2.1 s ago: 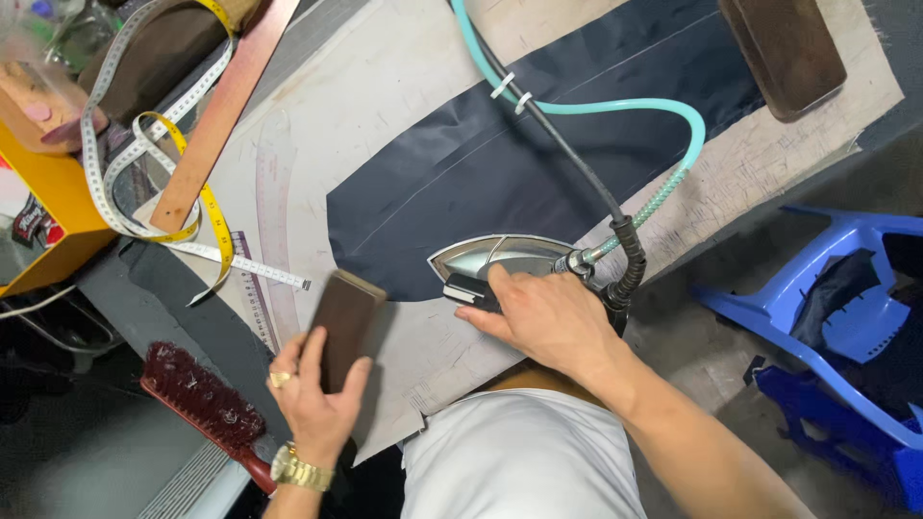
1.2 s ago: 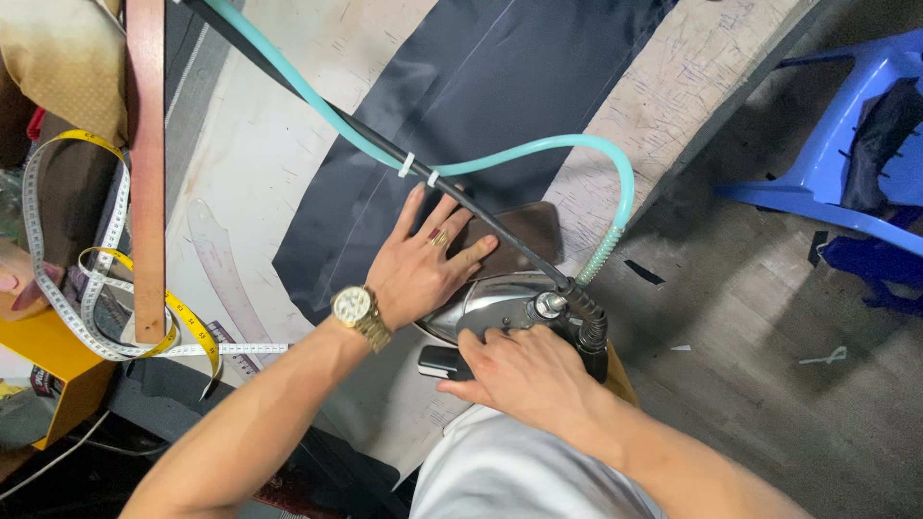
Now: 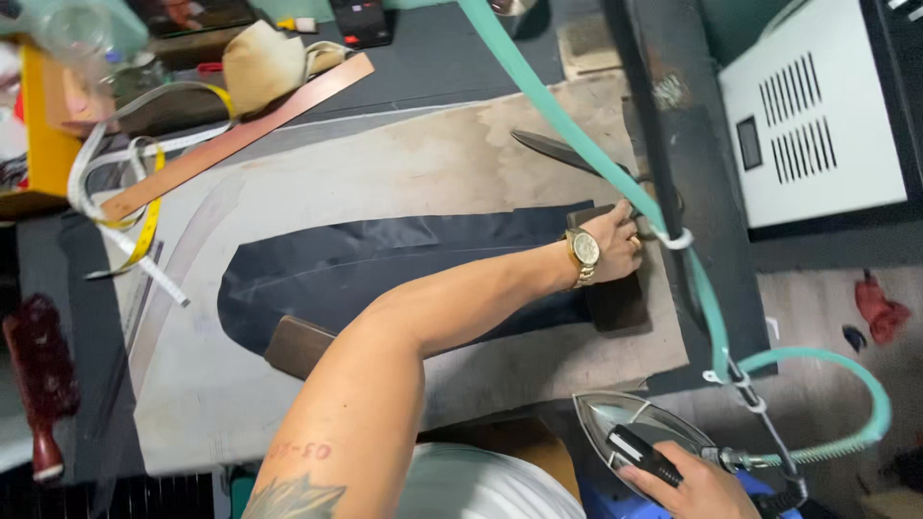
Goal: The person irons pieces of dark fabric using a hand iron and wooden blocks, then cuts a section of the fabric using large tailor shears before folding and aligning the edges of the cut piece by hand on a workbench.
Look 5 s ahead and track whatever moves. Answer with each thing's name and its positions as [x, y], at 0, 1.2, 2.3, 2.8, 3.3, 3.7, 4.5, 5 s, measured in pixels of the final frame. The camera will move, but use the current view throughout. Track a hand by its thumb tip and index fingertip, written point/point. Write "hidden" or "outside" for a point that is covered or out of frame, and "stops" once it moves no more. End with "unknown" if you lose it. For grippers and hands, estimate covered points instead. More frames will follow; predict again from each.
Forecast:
steel steam iron with black handle: [652, 447] [625, 240] [588, 313] [591, 315] [616, 310] [669, 313] [511, 322] [501, 337]
brown wooden pressing block: [609, 271] [460, 250] [460, 250] [456, 237] [479, 316] [565, 317] [609, 347] [607, 344]
left hand: [624, 261]/[626, 255] [621, 342]/[605, 305] [498, 360]/[511, 377] [451, 262]/[443, 209] [494, 343]/[449, 303] [577, 345]/[557, 309] [621, 350]/[601, 323] [615, 347]/[598, 316]
right hand: [624, 471]/[650, 462] [619, 240]/[633, 223] [575, 355]/[594, 321] [583, 354]/[607, 320] [614, 357]/[638, 326] [672, 355]/[698, 330] [488, 337]/[509, 300] [478, 365]/[499, 320]

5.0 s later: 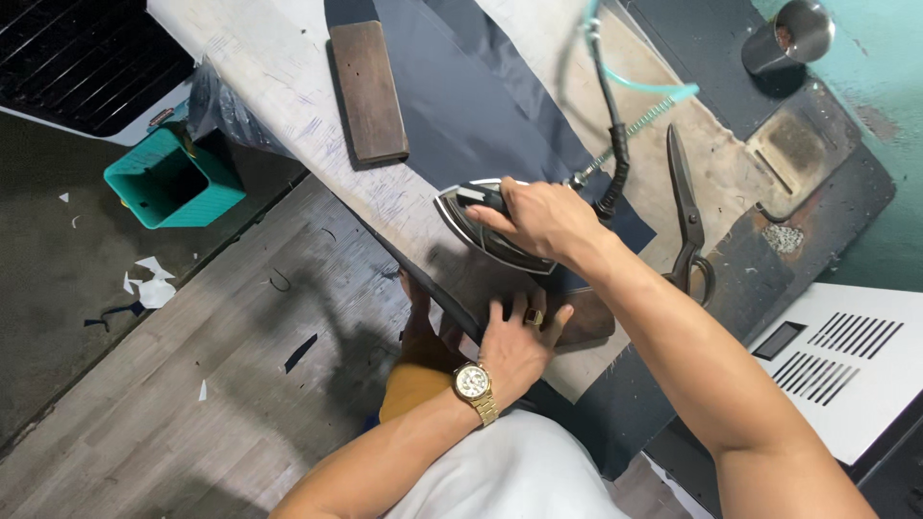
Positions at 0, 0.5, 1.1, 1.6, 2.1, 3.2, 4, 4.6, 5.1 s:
steel steam iron with black handle: [502, 225] [561, 273] [588, 299] [635, 376] [671, 315] [649, 91] [643, 103] [632, 215] [702, 160]
brown wooden pressing block: [555, 321] [523, 366] [457, 184] [544, 293] [547, 307] [550, 315] stops
left hand: [550, 337]/[570, 301] [515, 401]/[534, 357] [460, 217]/[470, 174] [539, 308]/[577, 285] [528, 271]/[557, 253] [406, 108]/[425, 94] [422, 137]/[404, 87] [426, 138]/[413, 88] [433, 145]/[414, 96]
right hand: [471, 213]/[516, 213] [533, 279]/[576, 274] [561, 301]/[594, 308] [610, 404]/[644, 406] [664, 319]/[678, 327] [782, 109]/[767, 119] [635, 78]/[657, 59] [612, 212]/[635, 209] [715, 119]/[725, 143]

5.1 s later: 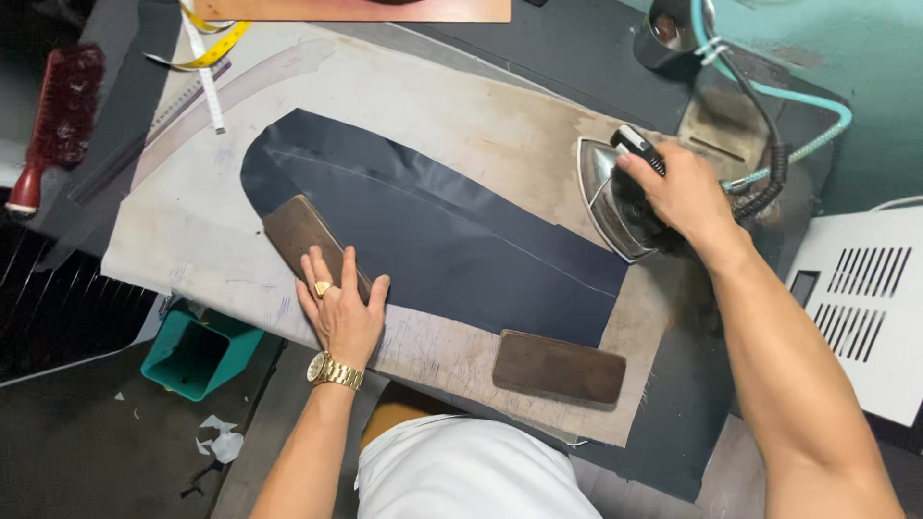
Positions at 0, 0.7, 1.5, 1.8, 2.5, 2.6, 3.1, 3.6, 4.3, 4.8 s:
steel steam iron with black handle: [629, 195] [445, 242] [403, 216] [376, 199] [383, 156] [375, 186] [312, 162] [277, 108] [420, 100] [616, 144]
brown wooden pressing block: [317, 254] [313, 257] [311, 277] [308, 280] [304, 279] [304, 279] [304, 279] [302, 272] [275, 120] [291, 54]
left hand: [385, 280]/[350, 249] [307, 248]/[294, 223] [310, 297]/[311, 260] [311, 298]/[307, 260] [253, 239]/[254, 219] [210, 184]/[205, 157] [184, 151]/[177, 134] [281, 292]/[304, 268] [274, 123]/[247, 82] [333, 87]/[335, 59]
right hand: [623, 158]/[645, 167] [407, 259]/[448, 241] [367, 204]/[407, 204] [324, 201]/[371, 189] [327, 118]/[374, 130] [327, 164]/[366, 156] [253, 168]/[288, 145] [215, 104]/[255, 72] [360, 43]/[410, 68] [624, 95]/[641, 81]

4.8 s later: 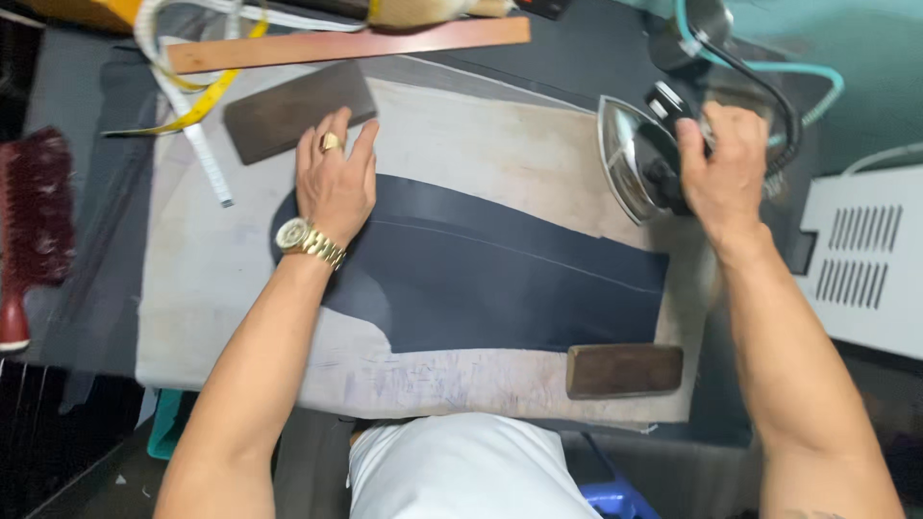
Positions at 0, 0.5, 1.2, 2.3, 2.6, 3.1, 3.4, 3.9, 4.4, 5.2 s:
brown wooden pressing block: [625, 371] [697, 404] [725, 381] stops
dark navy fabric piece: [476, 274] [476, 274] [490, 273] [448, 320] [441, 319] [410, 294] [390, 293] [386, 294] [322, 279] [388, 349]
large black tailor shears: [733, 219] [733, 219] [733, 219] [733, 219] [733, 219] [733, 219] [733, 219] [733, 219] [733, 219] [693, 315]
left hand: [372, 150]/[374, 123] [459, 348]/[470, 333] [483, 369]/[492, 352] [335, 283]/[334, 279] [321, 278]/[305, 248] [236, 230]/[225, 213] [294, 261]/[280, 235] [318, 283]/[297, 255] [305, 294]/[294, 268] [533, 408]/[524, 390]
right hand: [684, 123]/[701, 108] [677, 417]/[693, 395] [637, 380]/[643, 331] [625, 307]/[631, 301] [634, 317]/[655, 308] [562, 365]/[568, 355] [548, 344]/[556, 333] [537, 338]/[551, 321] [733, 316]/[737, 297] [722, 391]/[700, 377]

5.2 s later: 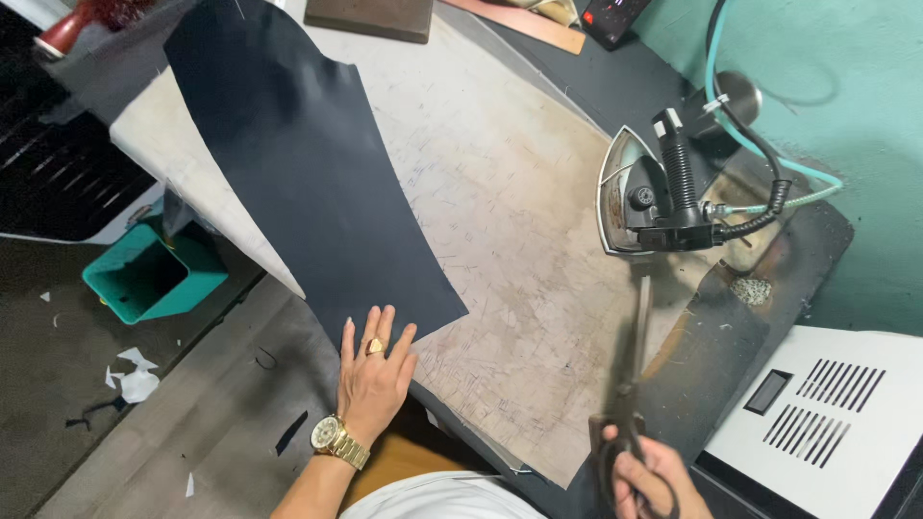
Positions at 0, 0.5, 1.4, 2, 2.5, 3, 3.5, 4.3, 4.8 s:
dark navy fabric piece: [310, 180] [317, 248] [317, 248] [317, 248] [317, 248] [317, 248] [317, 248] [328, 259] [322, 217]
large black tailor shears: [629, 396] [485, 419] [482, 387] [485, 388] [470, 366] [453, 341] [441, 326] [442, 308] [420, 312]
left hand: [413, 354]/[413, 327] [430, 357]/[417, 325] [421, 327]/[432, 330] [420, 327]/[431, 329] [418, 329]/[429, 328] [417, 330]/[426, 329] [410, 330]/[422, 327] [398, 348]/[399, 342] [388, 266]/[379, 265]
right hand: [613, 458]/[599, 438] [509, 465]/[518, 488] [494, 445]/[497, 450] [497, 450]/[501, 450] [472, 429]/[485, 431] [457, 402]/[464, 398] [446, 391]/[456, 391] [451, 361]/[453, 364] [428, 369]/[432, 379]

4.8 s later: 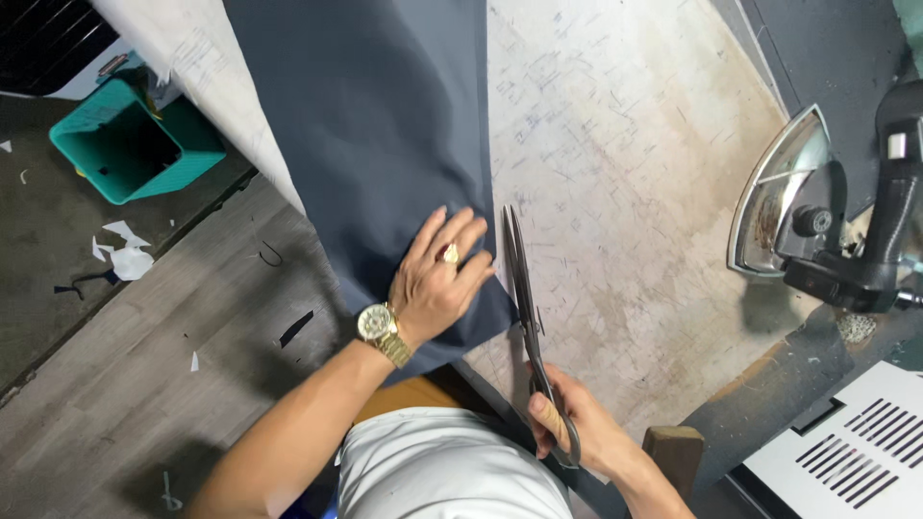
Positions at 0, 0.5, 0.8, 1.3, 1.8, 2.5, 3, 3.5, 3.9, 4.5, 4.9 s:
dark navy fabric piece: [382, 144] [388, 146] [388, 146] [388, 146] [388, 146] [388, 146] [388, 146] [388, 146] [388, 146] [388, 146] [385, 109]
large black tailor shears: [528, 329] [505, 285] [502, 283] [500, 269] [495, 238] [495, 187] [496, 171] [499, 145] [498, 127] [497, 114] [540, 152]
left hand: [496, 262]/[483, 257] [486, 250]/[483, 247] [485, 250]/[482, 247] [476, 244]/[476, 243] [470, 244]/[474, 239] [458, 239]/[466, 235] [438, 235]/[452, 234] [435, 231]/[448, 232] [431, 230]/[446, 231] [428, 240]/[445, 242] [443, 222]/[455, 213]
right hand: [532, 401]/[517, 390] [485, 350]/[489, 332] [475, 345]/[481, 337] [486, 336]/[487, 339] [462, 301]/[470, 307] [460, 249]/[467, 259] [471, 230]/[470, 242] [462, 210]/[467, 226] [463, 189]/[468, 211] [458, 176]/[474, 197] [518, 207]/[523, 234]

